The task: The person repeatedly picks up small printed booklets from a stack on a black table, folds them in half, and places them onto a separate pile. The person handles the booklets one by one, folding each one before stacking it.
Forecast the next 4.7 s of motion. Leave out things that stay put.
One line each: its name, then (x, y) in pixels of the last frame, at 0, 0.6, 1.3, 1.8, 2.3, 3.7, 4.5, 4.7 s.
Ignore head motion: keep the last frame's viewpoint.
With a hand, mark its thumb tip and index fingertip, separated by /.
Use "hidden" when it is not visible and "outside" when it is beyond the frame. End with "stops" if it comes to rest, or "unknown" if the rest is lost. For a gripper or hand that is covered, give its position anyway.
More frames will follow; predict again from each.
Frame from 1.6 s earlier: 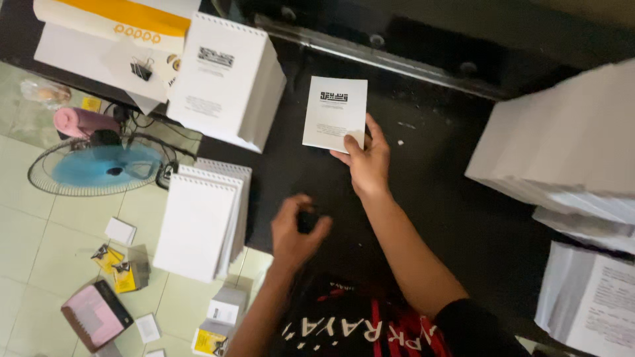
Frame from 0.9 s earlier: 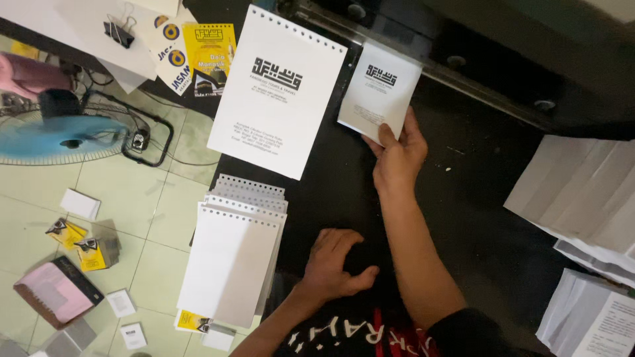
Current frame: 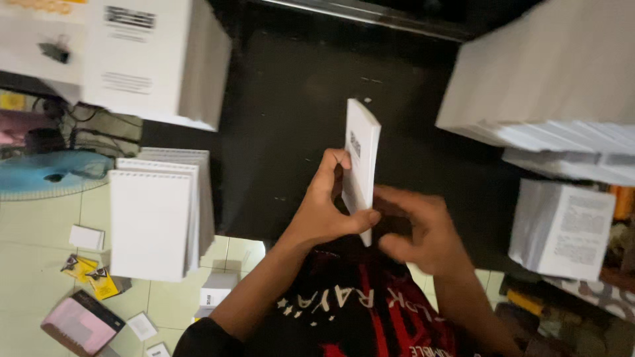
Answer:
white booklet with logo cover: (361, 164) (472, 179) (484, 190) (463, 193) (488, 195) (402, 177) (303, 87) (274, 54)
bundle of Latin-text pages: hidden hidden (474, 205) (537, 244) (572, 241) stops
left hand: (375, 224)/(345, 178) (483, 248)/(459, 193) (481, 245)/(468, 200) (465, 246)/(472, 194) (489, 245)/(487, 192) (398, 180)/(391, 174) (288, 163)/(268, 149) (290, 193)/(269, 169)
right hand: (379, 245)/(374, 197) (476, 230)/(477, 207) (528, 227)/(523, 216) (605, 275)/(609, 261) outside (400, 179)/(407, 175) (320, 126)/(340, 96) (291, 91)/(314, 67)

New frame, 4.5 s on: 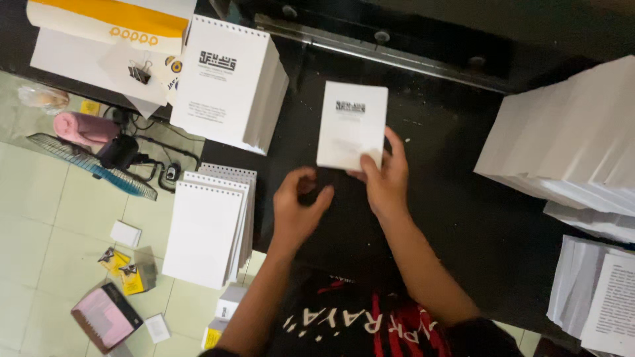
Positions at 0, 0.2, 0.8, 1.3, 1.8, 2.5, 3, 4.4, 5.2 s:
white booklet with logo cover: (352, 126) (331, 94) (331, 78) (329, 79) (331, 78) (362, 190) (292, 247) (305, 190) (202, 228)
left hand: (332, 193)/(315, 178) (329, 221)/(312, 196) (329, 218)/(314, 191) (329, 217)/(315, 190) (333, 224)/(316, 197) (288, 233)/(324, 201) outside/(264, 293) (326, 244)/(289, 206) (552, 311)/(544, 271)
right hand: (365, 162)/(385, 136) (340, 127)/(363, 107) (336, 105)/(361, 85) (334, 104)/(359, 85) (337, 106)/(364, 87) (377, 238)/(403, 198) (350, 242)/(355, 209) (439, 244)/(443, 230) outside

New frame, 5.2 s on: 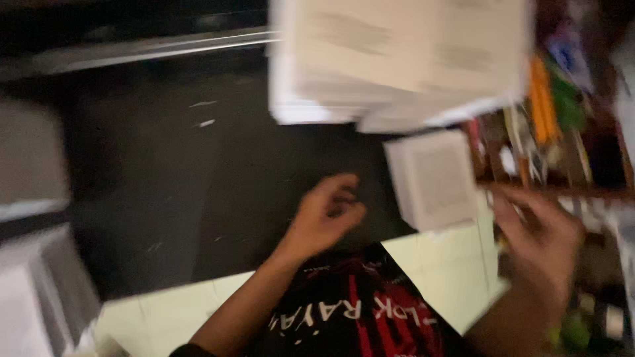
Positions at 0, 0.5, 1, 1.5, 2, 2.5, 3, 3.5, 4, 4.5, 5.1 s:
bundle of Latin-text pages: (437, 180) (452, 182) (438, 184) (377, 193) (352, 201) (342, 202) (174, 177) (108, 105) (92, 84) (88, 85) (74, 93)
left hand: (364, 218)/(356, 186) (429, 194)/(421, 173) (420, 192)/(411, 172) (354, 213)/(352, 195) (338, 206)/(333, 197) (311, 210)/(308, 202) (171, 206)/(165, 196) (165, 222)/(140, 205) (148, 220)/(133, 200) (140, 220)/(131, 201) (149, 220)/(141, 204)
right hand: (497, 211)/(502, 199) (486, 202)/(498, 182) (473, 206)/(485, 183) (430, 235)/(468, 195) (345, 207)/(350, 201) (330, 202)/(334, 201) (209, 206)/(216, 164) (140, 131)/(158, 103) (124, 106)/(143, 79) (127, 107)/(143, 81) (125, 118)/(142, 90)

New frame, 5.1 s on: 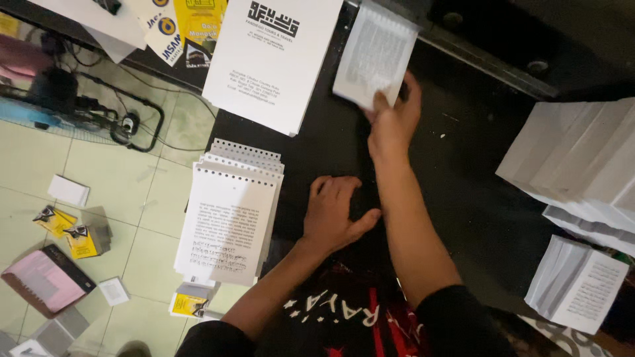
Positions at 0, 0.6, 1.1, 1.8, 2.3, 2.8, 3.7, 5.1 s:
bundle of Latin-text pages: (375, 58) (406, 208) (304, 228) (284, 126) (73, 190) stops
bundle of Arabic-text pages: (590, 291) (590, 291) (590, 291) (590, 291) (590, 291) (590, 291) (468, 249) (410, 237)
left hand: (379, 218)/(362, 191) (371, 270)/(402, 221) outside/(330, 340) (337, 211)/(306, 161) (472, 336)/(466, 298) (493, 297)/(484, 260) (493, 285)/(484, 263) (446, 266)/(443, 258)
right hand: (379, 97)/(409, 79) (435, 264)/(461, 231) (405, 257)/(405, 231) (409, 278)/(411, 268) outside (551, 328)/(573, 323) (536, 322)/(559, 314) (436, 255)/(447, 256)

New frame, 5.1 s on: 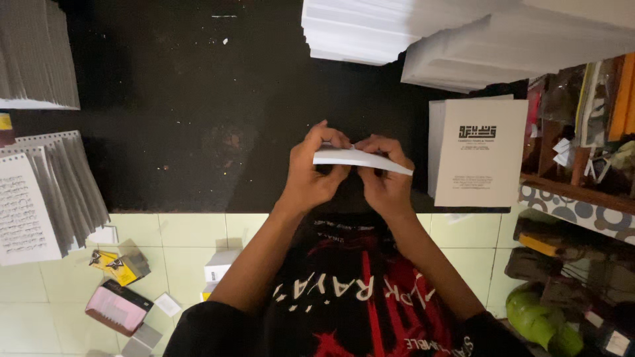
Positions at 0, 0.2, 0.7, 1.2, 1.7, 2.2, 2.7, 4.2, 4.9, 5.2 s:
bundle of Arabic-text pages: (362, 160) (362, 158) (351, 159) (360, 141) (351, 161) (161, 96) (88, 3) outside (110, 81) (96, 148)
left hand: (355, 166)/(341, 157) (349, 164)/(340, 163) (352, 183)/(355, 152) (354, 167)/(358, 142) (341, 170)/(327, 162) (163, 121)/(165, 109) (160, 169)/(140, 149) (136, 161)/(128, 151) (95, 168)/(120, 148) (56, 198)/(90, 130)
right hand: (359, 161)/(368, 157) (363, 161)/(367, 159) (395, 196)/(381, 178) (388, 187)/(381, 163) (352, 160)/(355, 154) (208, 139)/(216, 89) (123, 50)/(147, 15) (122, 25)/outside (159, 137)/(176, 76) (156, 188)/(172, 120)

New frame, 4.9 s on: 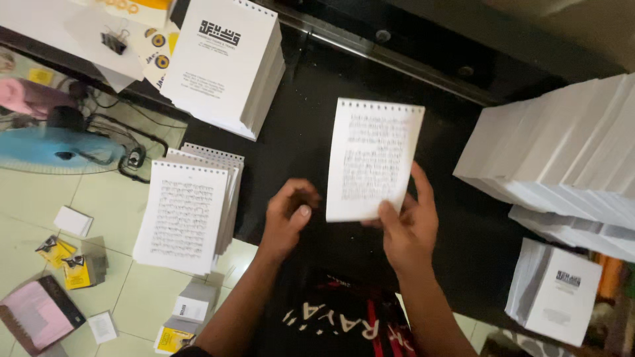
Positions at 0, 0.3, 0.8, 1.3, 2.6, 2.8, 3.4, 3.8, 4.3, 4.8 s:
bundle of Arabic-text pages: (372, 160) (383, 215) (256, 270) (160, 207) (147, 235) stops
white booklet with logo cover: (564, 296) (564, 296) (564, 296) (564, 296) (564, 296) (513, 306) (473, 290) (433, 292) (437, 301) (378, 233)
left hand: (309, 213)/(314, 197) (336, 246)/(358, 195) (291, 352)/(245, 307) (198, 251)/(149, 234) (490, 326)/(479, 282) (515, 337)/(504, 297) (486, 315)/(485, 291) (451, 319)/(456, 302) (460, 316)/(455, 312) (391, 278)/(390, 257)
right hand: (384, 212)/(415, 173) (409, 264)/(428, 213) (338, 257)/(328, 219) (318, 221)/(318, 211) outside outside/(589, 354) outside (481, 346)/(531, 321) (464, 314)/(468, 315) (412, 299)/(434, 271)

